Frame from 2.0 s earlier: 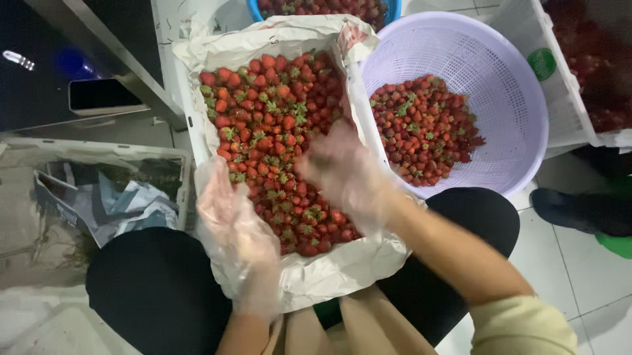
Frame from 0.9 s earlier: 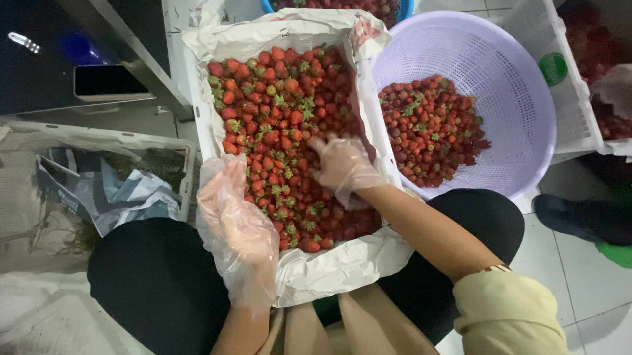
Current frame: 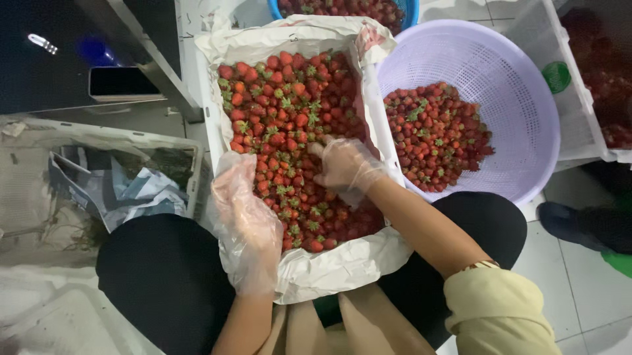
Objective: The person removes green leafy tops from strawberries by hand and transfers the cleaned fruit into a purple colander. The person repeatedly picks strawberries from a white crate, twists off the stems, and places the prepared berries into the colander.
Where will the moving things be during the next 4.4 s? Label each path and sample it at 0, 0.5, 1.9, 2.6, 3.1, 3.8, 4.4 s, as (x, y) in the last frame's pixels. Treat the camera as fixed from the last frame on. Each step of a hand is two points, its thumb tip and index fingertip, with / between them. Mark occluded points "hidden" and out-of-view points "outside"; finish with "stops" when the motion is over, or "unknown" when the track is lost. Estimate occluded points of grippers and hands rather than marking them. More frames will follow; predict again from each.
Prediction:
handful of red strawberries: hidden hidden (285, 187) (293, 193) (292, 193) (301, 207) (299, 208)
left hand: (240, 179)/(241, 168) (238, 179)/(240, 160) (300, 193)/(279, 161) (273, 173)/(282, 159) (267, 171)/(278, 158) (279, 171)/(299, 159) (279, 177)/(296, 162)
right hand: (317, 179)/(312, 150) (322, 178)/(317, 153) (346, 151)/(318, 147) (314, 172)/(318, 159) (325, 187)/(325, 164) (314, 181)/(312, 175) (336, 65)/(342, 53)

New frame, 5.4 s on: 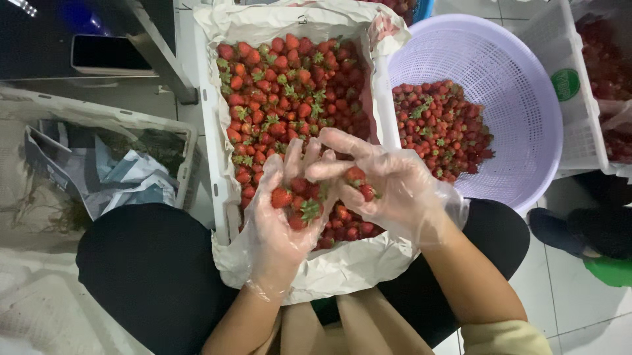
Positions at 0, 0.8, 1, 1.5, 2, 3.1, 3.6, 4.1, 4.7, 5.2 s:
handful of red strawberries: (298, 201) (290, 200) (291, 198) (290, 197) (292, 199) (315, 199) (320, 191) (493, 91) hidden hidden
left hand: (274, 169)/(292, 143) (264, 175)/(283, 141) (262, 175)/(282, 139) (256, 174)/(283, 134) (265, 173)/(292, 137) (262, 212)/(301, 161) (249, 278)/(256, 188) (192, 259)/(197, 181) (194, 242)/(217, 175) (198, 221)/(233, 171)
right hand: (372, 166)/(322, 140) (310, 197)/(309, 175) (310, 214)/(305, 194) (311, 202)/(321, 189) (327, 161)/(325, 176) (328, 164)/(298, 168) (337, 155)/(321, 174) (519, 72)/(522, 57) (314, 190)/(335, 154) (328, 219)/(320, 162)

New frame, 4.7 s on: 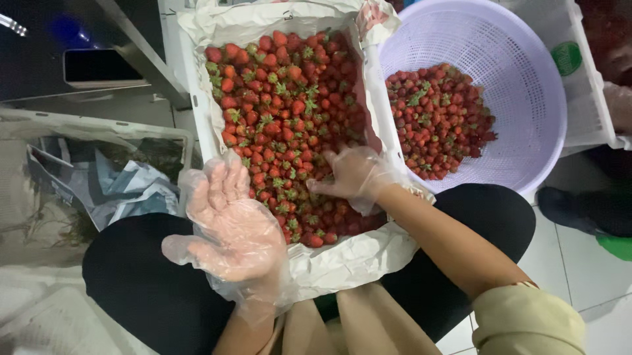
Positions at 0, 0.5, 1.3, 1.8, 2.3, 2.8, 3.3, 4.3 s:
handful of red strawberries: hidden hidden hidden (312, 192) (293, 193) (285, 191) (284, 192) (294, 191)
single red strawberry: hidden hidden hidden hidden (313, 170) (311, 163) (342, 140) (355, 149)
left hand: (190, 249)/(210, 181) (193, 229)/(226, 176) (224, 186)/(245, 158) (266, 172)/(298, 154) (310, 194)/(287, 169) (250, 175)/(268, 159) (250, 174)/(263, 160) (264, 168)/(268, 167)
right hand: (311, 190)/(331, 153) (327, 218)/(316, 162) (328, 212)/(318, 199) (293, 212)/(300, 186) (326, 182)/(309, 190) (326, 183)/(322, 161) (355, 135)/(341, 130) (362, 130)/(347, 139)

